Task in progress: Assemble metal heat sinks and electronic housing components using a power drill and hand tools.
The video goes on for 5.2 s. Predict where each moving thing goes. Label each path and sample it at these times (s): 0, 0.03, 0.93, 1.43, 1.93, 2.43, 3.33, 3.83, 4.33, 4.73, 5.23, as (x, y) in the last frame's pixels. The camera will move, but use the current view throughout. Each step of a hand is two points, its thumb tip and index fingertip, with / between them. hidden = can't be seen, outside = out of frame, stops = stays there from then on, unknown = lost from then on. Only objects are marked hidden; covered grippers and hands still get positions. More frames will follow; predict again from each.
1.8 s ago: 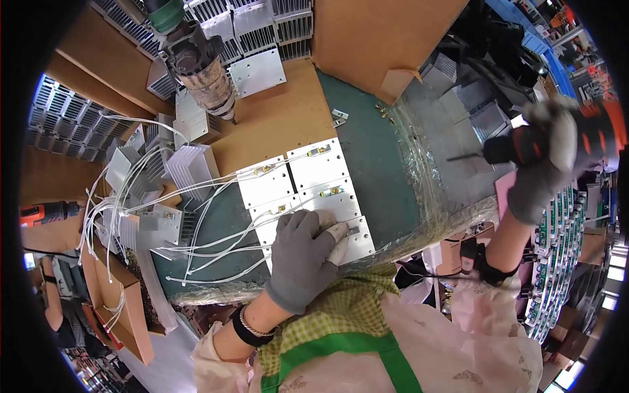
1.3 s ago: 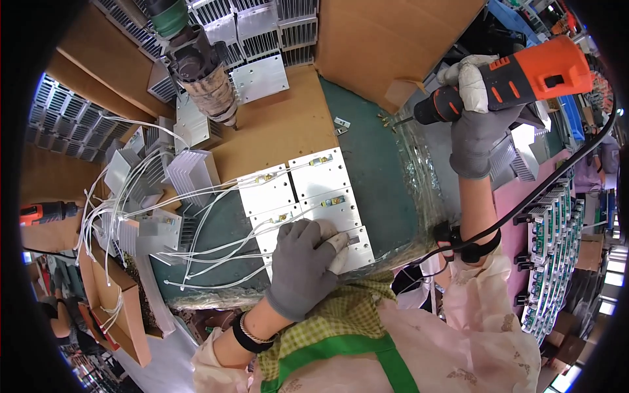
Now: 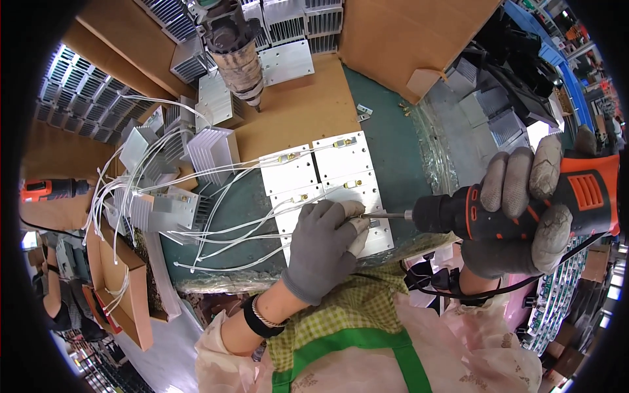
orange and black electric screwdriver: (521, 204) (521, 204) (516, 236) (495, 260) (486, 268) (509, 246) (510, 249) (548, 283) (467, 150) (456, 145) (456, 145)
bunch of heat sinks with white wires: (322, 192) (322, 192) (322, 192) (322, 192) (322, 192) (322, 192) (322, 192) (322, 192) (322, 192) (325, 204) (318, 233)
left hand: (361, 232)/(364, 222) (362, 232)/(364, 222) (362, 231)/(367, 218) (366, 228)/(368, 217) (364, 227)/(370, 217) (363, 228)/(367, 218) (365, 226)/(364, 218) (364, 228)/(367, 216) (273, 257)/(267, 199) (267, 184)/(267, 166) (234, 230)/(230, 222)
right hand: (557, 221)/(569, 118) (557, 221)/(569, 118) (526, 277)/(556, 167) (450, 288)/(489, 168) (402, 290)/(444, 180) (406, 282)/(435, 189) (405, 323)/(416, 199) (499, 350)/(531, 231) (467, 171)/(482, 134) (323, 193)/(306, 127) (289, 195)/(265, 177)

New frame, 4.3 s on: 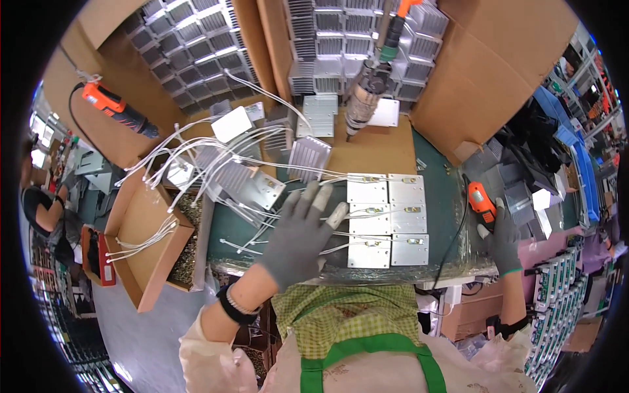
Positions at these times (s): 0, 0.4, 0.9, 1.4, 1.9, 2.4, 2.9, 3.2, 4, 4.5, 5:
bunch of heat sinks with white wires: (387, 220) (384, 222) (385, 235) (343, 156) (206, 114) (237, 131) stops
finned aluminum heat sink: hidden hidden hidden hidden hidden hidden hidden hidden hidden outside (202, 57)
finned aluminum heat sink: hidden hidden hidden hidden hidden hidden hidden hidden hidden outside (214, 86)
brown cardboard box flap: hidden (134, 0) (134, 0) (134, 0) (134, 0) (134, 0) outside outside outside outside (116, 4)
left hand: (327, 257)/(347, 204) (337, 198)/(340, 185) (335, 211)/(336, 204) (237, 235)/(197, 206) (264, 235)/(239, 212) (258, 235)/(242, 217) (262, 236)/(249, 220) (253, 238)/(241, 222) (174, 86)/(198, 66) (197, 4)/outside (205, 56)/(234, 45)
right hand: (483, 225)/(498, 196) (391, 210)/(394, 160) (363, 207)/(353, 187) (315, 39)/(323, 51) (162, 85)/(184, 84) (195, 9)/outside outside outside outside outside (227, 112)/(229, 54)

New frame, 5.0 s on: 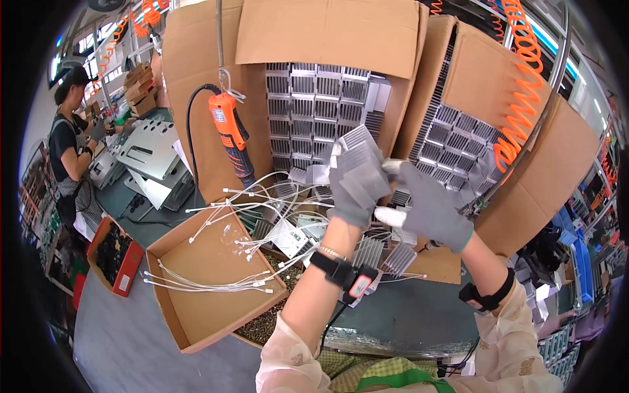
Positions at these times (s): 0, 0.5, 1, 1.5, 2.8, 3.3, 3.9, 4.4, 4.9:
finned aluminum heat sink: (356, 149) (421, 270) (404, 316) (420, 321) (433, 305) stops
finned aluminum heat sink: (368, 184) (441, 297) (447, 311) (428, 289) (435, 284) stops
finned aluminum heat sink: hidden hidden hidden hidden (356, 196) (370, 292) (356, 292) (365, 299) (381, 313)
finned aluminum heat sink: hidden hidden hidden hidden (372, 98) (378, 94) (383, 92) (414, 237) (432, 336)
left hand: (359, 151)/(378, 150) (423, 282)/(414, 252) (398, 333)/(398, 295) (402, 333)/(413, 303) (373, 295)/(378, 269) (348, 294)/(377, 276) (344, 295)/(370, 275) (329, 295)/(368, 282) (347, 306)/(371, 297)
right hand: (381, 212)/(390, 165) (459, 294)/(430, 284) (454, 317)/(458, 294) (436, 307)/(440, 280) (361, 194)/(348, 176) (380, 88)/(382, 81) (395, 93)/(383, 65) (428, 262)/(440, 216) (429, 357)/(442, 326)

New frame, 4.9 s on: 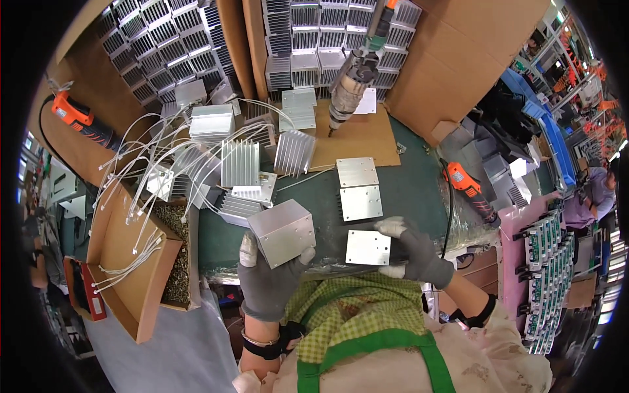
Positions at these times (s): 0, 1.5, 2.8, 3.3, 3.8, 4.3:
finned aluminum heat sink: (283, 232) (378, 267) (369, 265) stops
finned aluminum heat sink: (369, 248) (366, 234) stops
small metal clip: hidden (405, 149) hidden hidden (400, 150) (372, 167)
left hand: (240, 235)/(274, 213) (338, 259)/(334, 221) (295, 278)/(266, 237) (141, 252)/(137, 249) (53, 257)/(51, 243) (87, 161)/(84, 106)
right hand: (383, 271)/(384, 228) (384, 286)/(375, 266) (428, 248)/(442, 205) (449, 189)/(456, 156) (403, 157)/(398, 142) (384, 171)/(381, 165)

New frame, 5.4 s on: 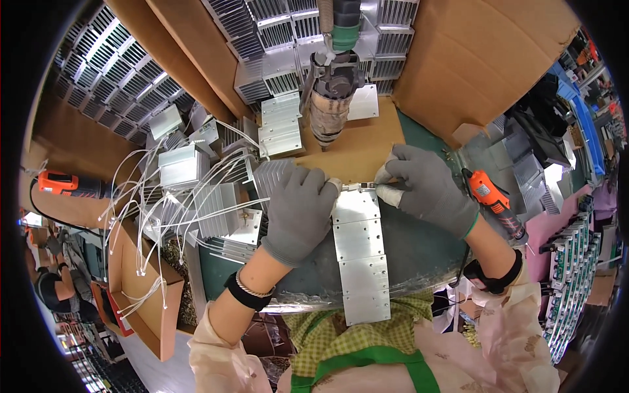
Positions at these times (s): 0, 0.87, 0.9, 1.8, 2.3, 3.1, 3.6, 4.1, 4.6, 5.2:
orange and black electric screwdriver: (494, 201) (494, 201) (494, 201) (494, 201) (494, 201) (550, 151) (542, 155) (466, 131) (472, 119) (479, 116)
white wire with sensor tip: (339, 188) (341, 193) (341, 193) (275, 228) (272, 230) (269, 232) (273, 232) (280, 230) stops
small metal clip: (367, 186) (362, 192) (362, 192) (355, 194) (358, 195) (357, 196) (360, 197) (365, 195) stops
left hand: (327, 193)/(332, 184) (335, 195)/(329, 190) (335, 196)/(330, 190) (348, 201)/(346, 184) (349, 202)/(352, 191) (344, 204)/(348, 193) (347, 202)/(349, 194) (353, 203)/(356, 189) stops
right hand: (381, 191)/(388, 183) (376, 197)/(381, 190) (376, 197)/(380, 190) (380, 199)/(376, 189) (411, 192)/(413, 171) (538, 142)/(555, 117) (552, 153)/(545, 139) (503, 121)/(499, 47) (503, 123)/(499, 49) (503, 115)/(489, 44)

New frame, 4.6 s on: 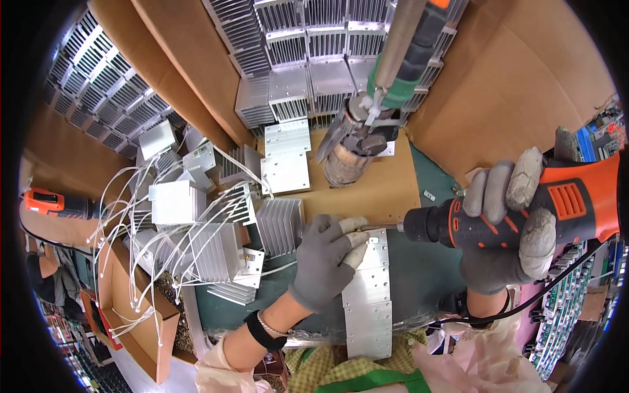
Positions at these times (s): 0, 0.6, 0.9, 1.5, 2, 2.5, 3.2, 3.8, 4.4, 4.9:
orange and black electric screwdriver: (516, 211) (522, 207) (517, 209) (516, 203) (511, 242) (482, 289) (509, 208) (581, 201) (474, 236) (473, 242)
white wire with sensor tip: (281, 267) (281, 268) (281, 268) (282, 268) (284, 268) (286, 266) (286, 262) (288, 254) (291, 262) (291, 262)
white wire with sensor tip: hidden hidden hidden hidden hidden hidden hidden hidden (153, 306) (85, 287)
small metal clip: (374, 240) (374, 240) (373, 240) (374, 240) (375, 239) (379, 235) (378, 232) hidden hidden (362, 223)
left hand: (362, 246)/(367, 235) (360, 246)/(365, 235) (362, 246)/(366, 238) (361, 246)/(367, 239) (361, 244)/(364, 234) (363, 241)/(366, 233) (364, 241)/(366, 232) (367, 235)/(368, 224) (150, 310)/(145, 301) (89, 299)/(86, 287)
right hand: (544, 223)/(547, 119) (546, 214)/(536, 109) (545, 212)/(540, 112) (536, 225)/(536, 108) (505, 291)/(533, 123) (430, 304)/(492, 84) (390, 242)/(398, 186) (528, 203)/(512, 154) (482, 239)/(493, 199) (449, 202)/(449, 186)

